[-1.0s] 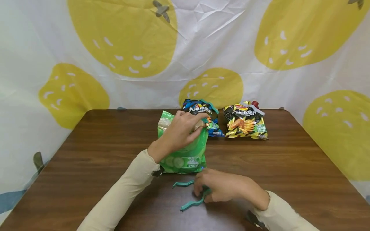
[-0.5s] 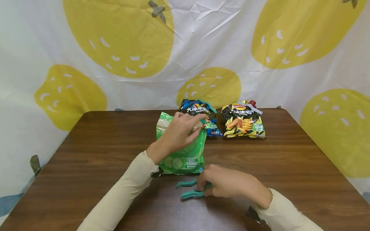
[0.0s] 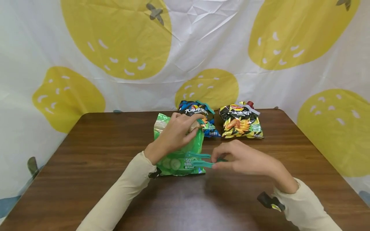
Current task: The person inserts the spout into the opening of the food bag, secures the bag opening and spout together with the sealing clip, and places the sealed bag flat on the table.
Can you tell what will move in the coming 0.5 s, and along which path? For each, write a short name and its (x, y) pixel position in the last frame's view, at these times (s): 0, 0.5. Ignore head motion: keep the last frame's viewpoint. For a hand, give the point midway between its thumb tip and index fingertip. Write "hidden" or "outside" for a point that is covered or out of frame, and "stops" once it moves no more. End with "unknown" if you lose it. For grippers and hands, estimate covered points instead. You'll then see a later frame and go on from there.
teal sealing clip with spout: (203, 160) (217, 132)
right hand: (214, 164) (229, 142)

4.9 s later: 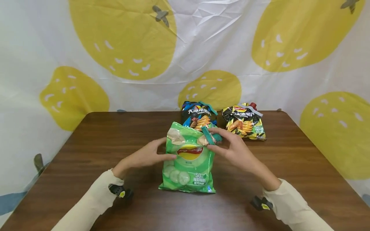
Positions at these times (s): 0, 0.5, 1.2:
green chip bag: (188, 158) (172, 158) (148, 123)
teal sealing clip with spout: (209, 136) (195, 138) (164, 101)
left hand: (180, 144) (165, 150) (142, 119)
right hand: (208, 138) (203, 154) (163, 131)

